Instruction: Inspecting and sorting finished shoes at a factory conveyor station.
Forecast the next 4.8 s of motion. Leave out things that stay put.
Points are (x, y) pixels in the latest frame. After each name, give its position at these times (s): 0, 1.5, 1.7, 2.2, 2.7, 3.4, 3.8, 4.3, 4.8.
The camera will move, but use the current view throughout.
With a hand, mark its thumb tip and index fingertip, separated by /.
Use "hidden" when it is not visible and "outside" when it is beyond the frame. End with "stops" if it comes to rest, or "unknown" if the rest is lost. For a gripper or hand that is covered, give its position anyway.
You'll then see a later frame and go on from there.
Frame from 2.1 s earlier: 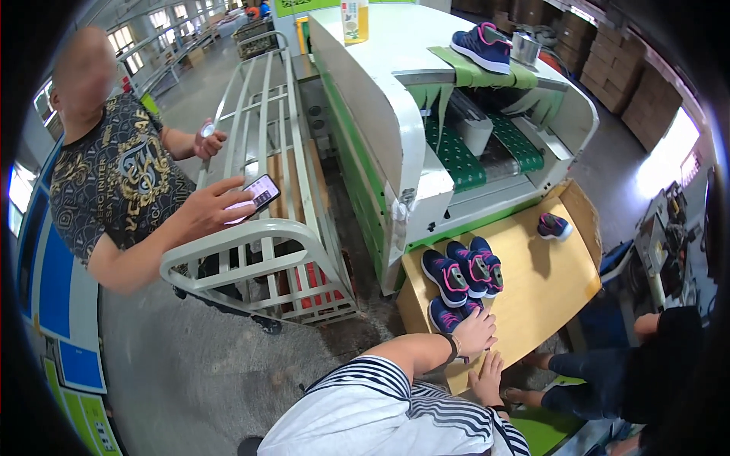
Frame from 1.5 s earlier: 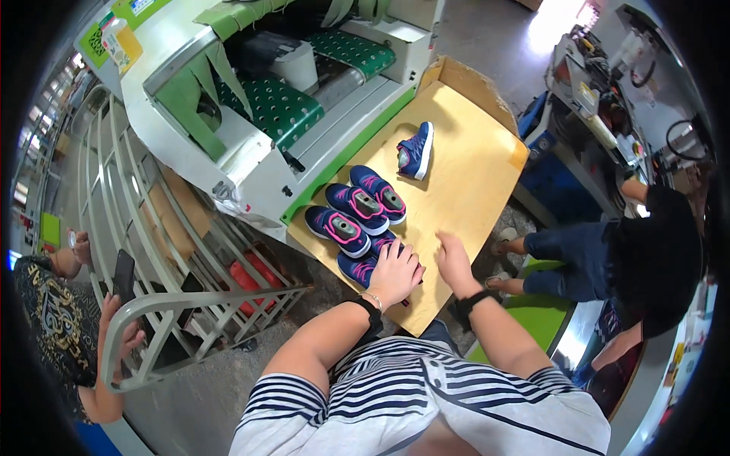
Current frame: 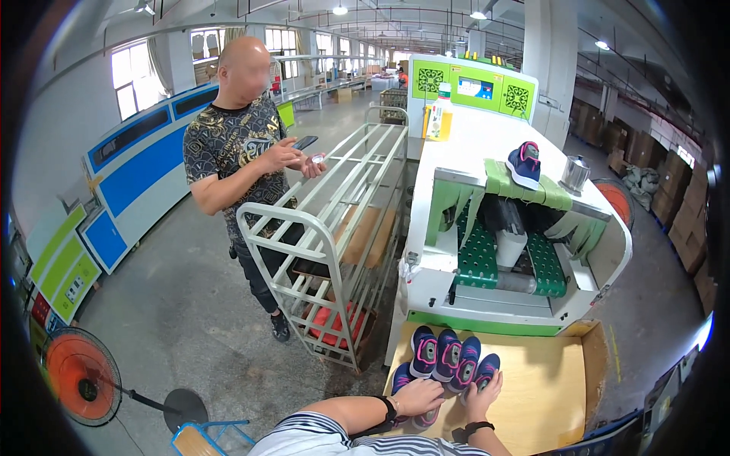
navy and pink sneaker: (486, 372) (484, 365) (481, 370) (506, 355) (506, 355) (486, 367) (479, 371) (543, 276) (538, 242)
navy and pink sneaker: hidden (507, 348) (507, 348) (507, 348) (511, 347) (507, 267) (473, 237) (484, 231) (484, 231)
left hand: (441, 402)/(439, 393) (442, 401)/(439, 393) (440, 403)/(437, 395) (434, 398)/(436, 386) (436, 404)/(440, 392) (505, 300)/(493, 261) (479, 251)/(464, 237) (437, 398)/(444, 371) (432, 402)/(440, 377)
right hand: (474, 387)/(497, 370) (472, 385)/(472, 381) (471, 387)/(471, 383) (464, 384)/(469, 370) (507, 341)/(523, 344) (461, 403)/(488, 384) (458, 393)/(487, 378) (545, 298)/(564, 286) (508, 317)/(524, 299)

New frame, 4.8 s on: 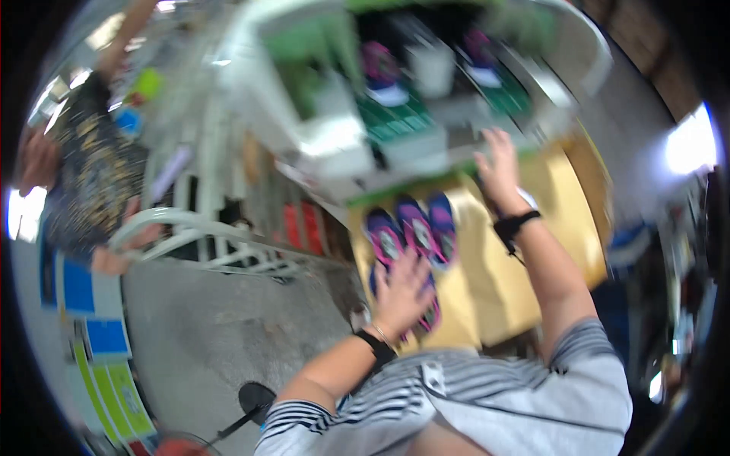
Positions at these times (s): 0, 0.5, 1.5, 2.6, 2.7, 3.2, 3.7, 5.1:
navy and pink sneaker: (506, 203) (504, 203) (393, 220) (387, 66) stops
navy and pink sneaker: (441, 229) (441, 229) (448, 221) (485, 56) stops
navy and pink sneaker: hidden hidden hidden (502, 218) (502, 218) (464, 195) (478, 196) (389, 267)
left hand: (431, 294)/(426, 262) (426, 284)/(423, 255) (383, 257)/(390, 231) (420, 277)/(420, 243) (417, 297)/(418, 265) (423, 287)/(422, 265) (431, 282)/(430, 259) (418, 298)/(374, 258)
right hand: (477, 157)/(487, 130) (509, 219)/(517, 183) (437, 238)/(459, 215) (425, 260)/(424, 238) (428, 282)/(427, 262) (469, 201)/(486, 200) (484, 193)/(495, 198) (415, 308)/(413, 279)

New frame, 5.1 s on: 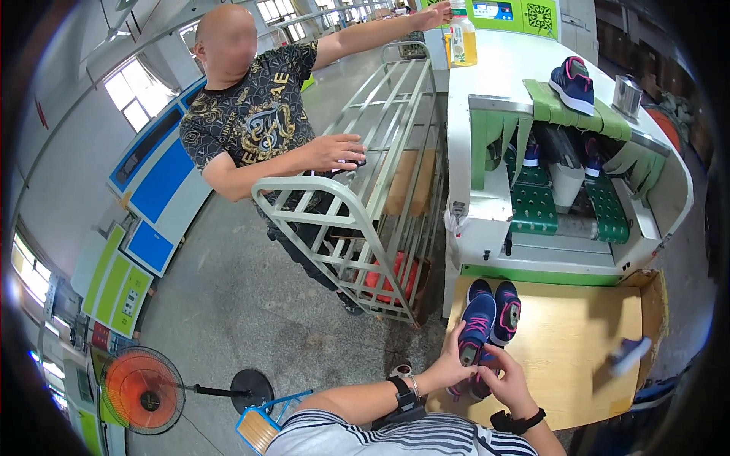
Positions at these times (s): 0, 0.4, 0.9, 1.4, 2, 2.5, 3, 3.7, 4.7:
navy and pink sneaker: (505, 311) (505, 311) (505, 311) (565, 304) (611, 181) (611, 181) (611, 181) (611, 181) hidden
navy and pink sneaker: (476, 328) (475, 331) (473, 328) (531, 292) (552, 165) (539, 158) (539, 158) (539, 158) hidden
navy and pink sneaker: (628, 355) (628, 355) (628, 355) (628, 355) (628, 355) (624, 343) (517, 310) (508, 313) (508, 313)
navy and pink sneaker: hidden hidden hidden hidden hidden hidden hidden (570, 305) (546, 320)
left hand: (479, 368)/(460, 320) (477, 371)/(460, 324) (469, 367)/(454, 320) (514, 324)/(508, 270) (571, 191)/(546, 163) (463, 352)/(479, 333) (480, 332)/(451, 300) (468, 345)/(447, 321) (486, 384)/(496, 367)
right hand: (478, 371)/(487, 348) (477, 378)/(487, 351) (514, 345)/(524, 330) (569, 315)/(584, 298) (608, 237)/(619, 215) (600, 348)/(613, 363) (495, 313)/(522, 297) (481, 373)/(486, 365) (536, 342)/(564, 311)

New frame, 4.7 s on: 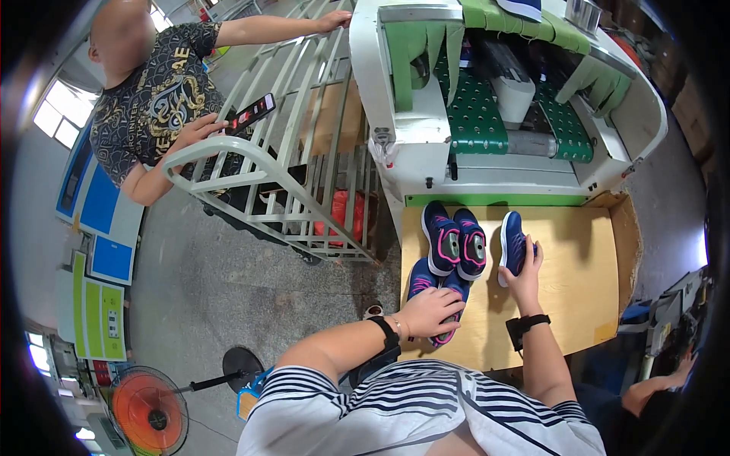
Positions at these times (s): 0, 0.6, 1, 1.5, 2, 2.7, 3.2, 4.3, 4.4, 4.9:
navy and pink sneaker: (512, 246) (491, 239) stops
navy and pink sneaker: hidden hidden hidden (557, 260) (557, 260) (545, 243) (552, 276) (515, 237) stops
right hand: (504, 269)/(530, 236) (458, 350)/(479, 306) unknown

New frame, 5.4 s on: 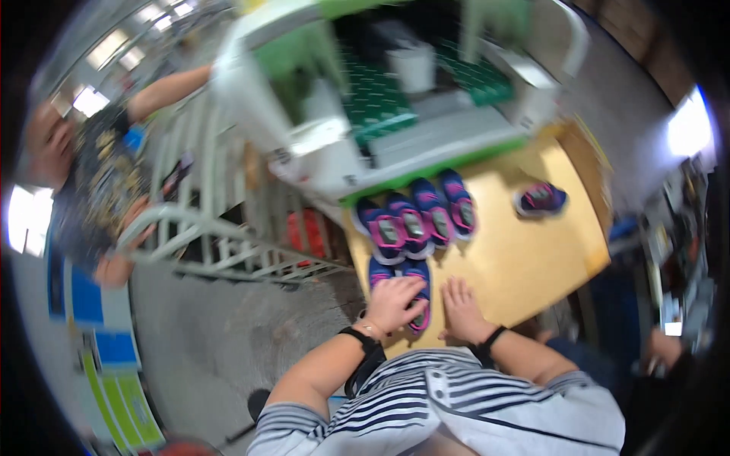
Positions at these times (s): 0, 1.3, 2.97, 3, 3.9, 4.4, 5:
navy and pink sneaker: hidden hidden (482, 164) (482, 164) (530, 219) (421, 197) (422, 204)
right hand: (441, 338)/(446, 286) (454, 303)/(458, 269) (451, 300)/(449, 275) (453, 285)/(455, 267) (529, 221)/(546, 218) (423, 223)/(435, 183) (436, 349)/(459, 329)

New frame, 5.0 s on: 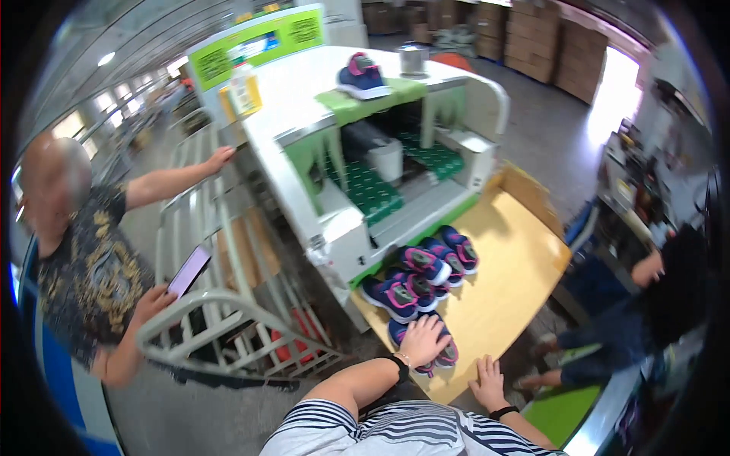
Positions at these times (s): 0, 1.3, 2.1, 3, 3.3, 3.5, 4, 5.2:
navy and pink sneaker: (460, 249) (460, 249) (460, 249) (460, 249) (460, 249) (460, 249) (460, 246) (419, 140)
navy and pink sneaker: hidden (509, 232) (493, 220) (501, 236) (485, 219) (425, 185) (415, 159) (415, 159)
navy and pink sneaker: hidden hidden hidden hidden hidden hidden (488, 210) (489, 239)
left hand: (449, 338)/(442, 323) (453, 333)/(450, 323) (449, 349)/(444, 332) (465, 323)/(456, 301) (422, 260)/(446, 260) (370, 186)/(399, 198) (367, 214)/(384, 220) (440, 352)/(430, 335)
right hand: (467, 386)/(481, 361) outside (481, 238)/(500, 229) (498, 258)/(510, 243) (486, 325)/(479, 305) (478, 337)/(470, 330) (465, 256)/(468, 238) (490, 243)/(495, 225)

